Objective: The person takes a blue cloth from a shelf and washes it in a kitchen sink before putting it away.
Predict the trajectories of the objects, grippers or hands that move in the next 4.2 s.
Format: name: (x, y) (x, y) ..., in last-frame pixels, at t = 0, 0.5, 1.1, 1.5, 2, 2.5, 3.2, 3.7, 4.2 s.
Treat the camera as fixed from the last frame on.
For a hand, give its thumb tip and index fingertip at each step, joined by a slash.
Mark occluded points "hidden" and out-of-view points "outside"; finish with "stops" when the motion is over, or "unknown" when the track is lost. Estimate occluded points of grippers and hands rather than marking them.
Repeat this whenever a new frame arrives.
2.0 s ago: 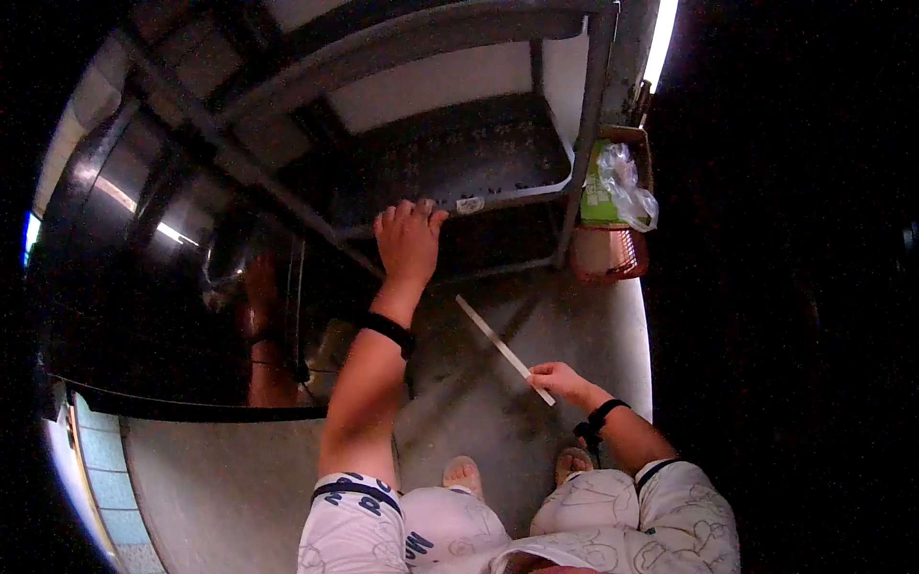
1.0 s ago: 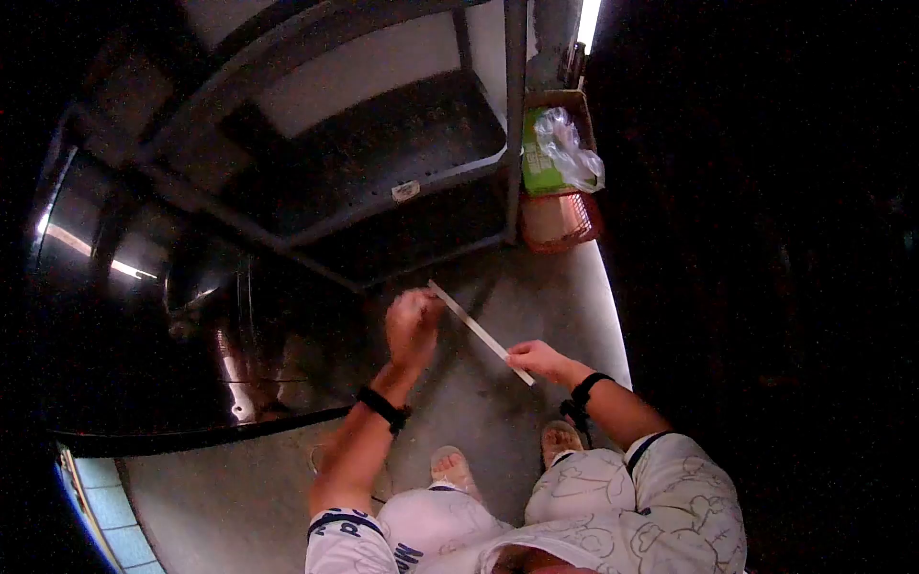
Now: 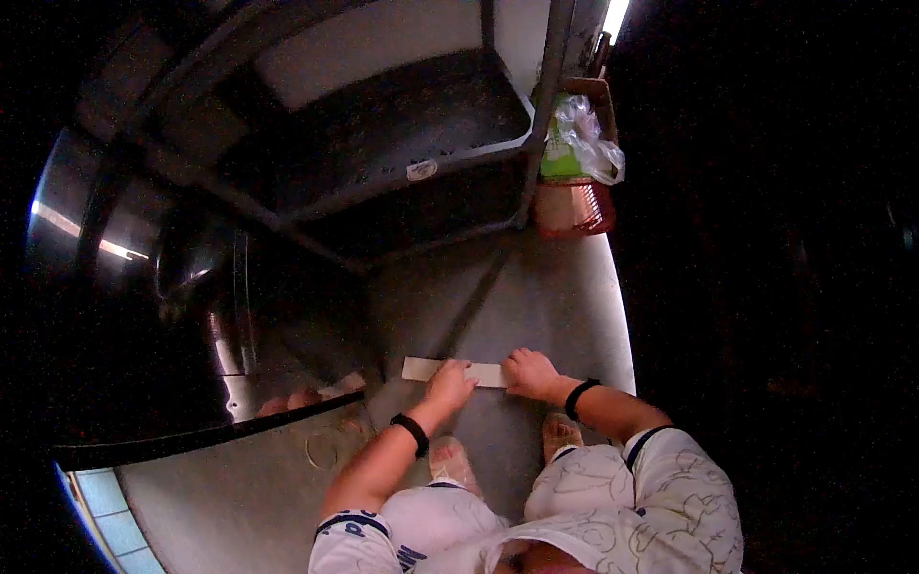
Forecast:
pale wooden slat: (462, 373) (472, 370) (467, 377) (470, 378) (475, 375) (490, 356) (502, 357) stops
green cardboard box with plastic bags: (577, 133) (577, 133) (584, 139) (580, 136) (617, 113) (580, 270) (453, 249) (495, 264) (468, 226)
left hand: (474, 377)/(467, 361) (475, 364)/(468, 351) (469, 375)/(461, 362) (472, 376)/(465, 364) (483, 377)/(475, 365) (507, 354)/(501, 342) (500, 356)/(489, 349) (432, 271)/(402, 256) (438, 223)/(419, 193)
right hand: (510, 380)/(507, 359) (574, 173)/(567, 179) (605, 158)/(626, 161) (602, 151)/(615, 158) (658, 134)/(662, 137) (640, 272)/(632, 270) (529, 219)/(517, 225) (559, 233)/(553, 243) (513, 207)/(504, 213)

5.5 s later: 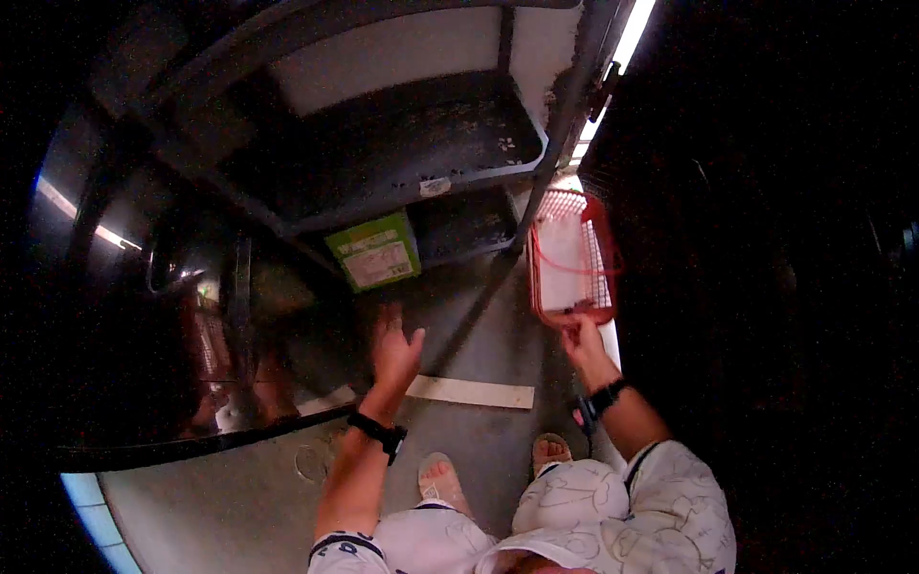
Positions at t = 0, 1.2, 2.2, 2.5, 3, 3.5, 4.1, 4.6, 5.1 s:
pale wooden slat: (468, 392) (468, 392) (495, 354) (524, 315) (502, 250) (509, 246) stops
red plastic basket: (572, 258) (442, 236) (461, 222) stops
coiled wire ring: (312, 464) (312, 464) (312, 464) (312, 464) (312, 464) (312, 464) (312, 464) (423, 428) (573, 206)
left hand: (418, 328)/(393, 302) (391, 358)/(371, 335) (392, 357)/(372, 340) (405, 355)/(384, 333) (403, 363)/(382, 341) (409, 435)/(397, 416) (328, 450)/(321, 453) (418, 434)/(426, 417) (399, 501)/(395, 457)
right hand: (573, 309)/(572, 309) (461, 237)/(456, 236) (506, 386)/(504, 378) (532, 346)/(527, 342) (512, 236)/(502, 245) (501, 258)/(506, 259) (483, 329)/(486, 318) (465, 419)/(450, 412) (570, 223)/(571, 223)

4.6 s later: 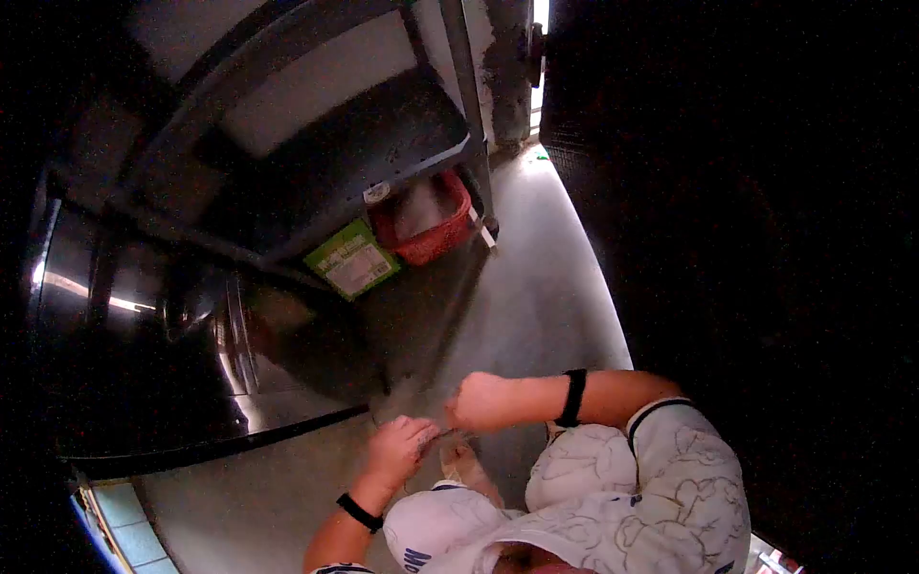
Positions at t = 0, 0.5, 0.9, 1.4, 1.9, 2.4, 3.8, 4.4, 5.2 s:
coiled wire ring: (438, 435) (534, 176) hidden hidden hidden hidden hidden hidden hidden
left hand: (428, 443)/(431, 425) (420, 513)/(407, 471) (415, 513)/(379, 469) (426, 473)/(402, 434) outside unknown
right hand: (472, 418)/(456, 415) (536, 194)/(537, 193) (494, 157)/(494, 155) (504, 180)/(508, 161) (603, 555)/(593, 528) unknown

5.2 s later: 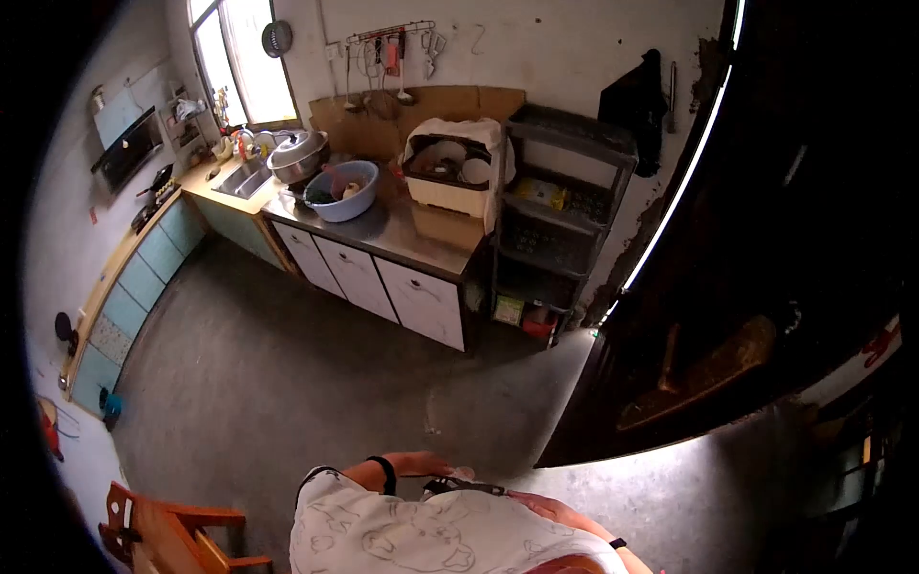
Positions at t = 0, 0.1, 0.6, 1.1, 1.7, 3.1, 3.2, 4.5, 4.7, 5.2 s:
left hand: (453, 467)/(447, 469) (457, 447)/(452, 449) (506, 448)/(508, 443) (621, 507)/(620, 496) (762, 439)/(757, 432) (865, 412)/(863, 413) (868, 411)/(866, 412) (887, 420)/(886, 421) unknown
right hand: (522, 509)/(513, 496) (509, 497)/(501, 485) (576, 504)/(576, 495) (674, 565)/(674, 555) (787, 505)/(788, 499) (870, 456)/(868, 457) (870, 457)/(868, 457) unknown

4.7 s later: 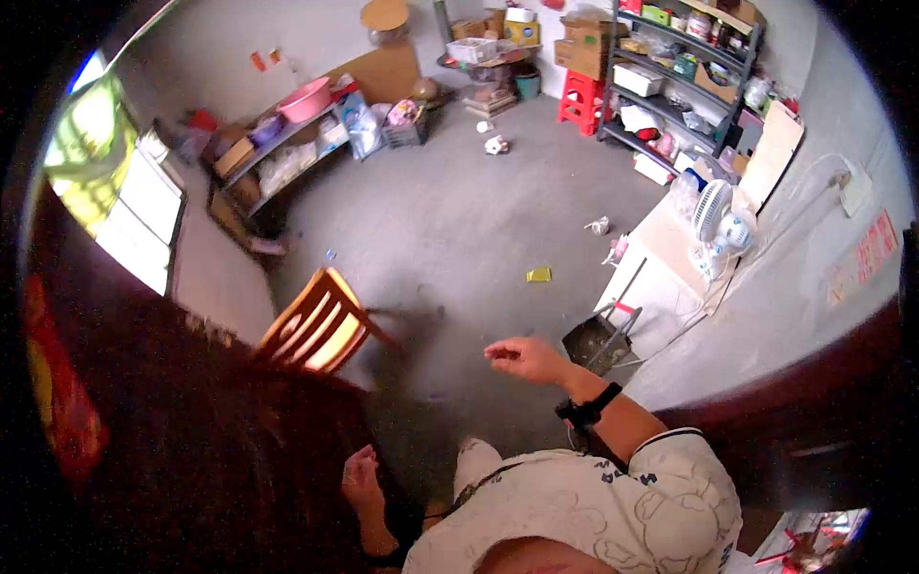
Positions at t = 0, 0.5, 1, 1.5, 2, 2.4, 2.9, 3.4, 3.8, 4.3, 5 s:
left hand: (368, 454)/(372, 448) (399, 208)/(402, 214) (456, 132)/(457, 136) (474, 86)/(474, 92) (542, 77)/(540, 81) (586, 76)/(585, 80) (629, 85)/(627, 87) (658, 90)/(655, 92) (657, 91)/(655, 93) (663, 94)/(661, 96) (665, 96)/(663, 100)
right hand: (500, 358)/(492, 346) (537, 224)/(537, 217) (569, 140)/(568, 137) (547, 123)/(550, 128) (621, 151)/(625, 155) (670, 166)/(680, 169) (675, 166)/(685, 169) (660, 157)/(669, 160) (664, 152)/(672, 155) (656, 154)/(664, 157) (661, 160)/(669, 166)

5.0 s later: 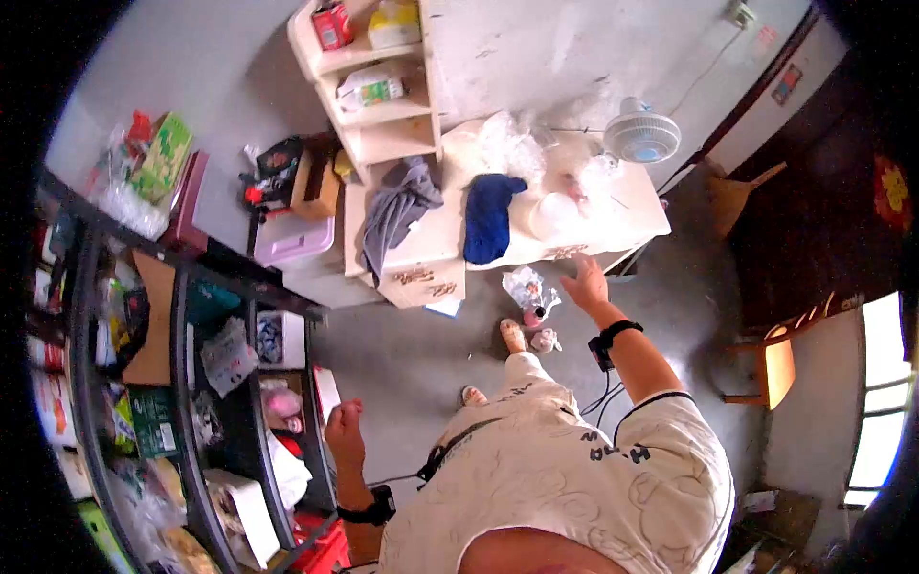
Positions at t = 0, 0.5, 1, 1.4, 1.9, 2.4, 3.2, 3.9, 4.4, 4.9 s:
white electric fan: (640, 136) (640, 136) (640, 136) (640, 136) (640, 136) (639, 144) (644, 152) stops
clear plastic bag with reddish contents: (593, 179) (593, 179) (573, 178) (562, 158) (568, 165) stops
left hand: (351, 403)/(358, 404) (376, 361)/(383, 366) (440, 266)/(439, 278) (446, 249)/(446, 261) (423, 250)/(427, 261) (438, 269)/(442, 282) (451, 260)/(451, 274) (446, 270)/(448, 282) (406, 301)/(411, 309) (344, 374)/(349, 377)
right hand: (565, 277)/(575, 251) (605, 214)/(616, 207) (585, 179)/(596, 159) (582, 151)/(585, 134) (612, 186)/(625, 178) (604, 165)/(618, 153) (615, 167)/(629, 168) (623, 175)/(637, 180) (565, 215)/(575, 190) (457, 230)/(469, 203)

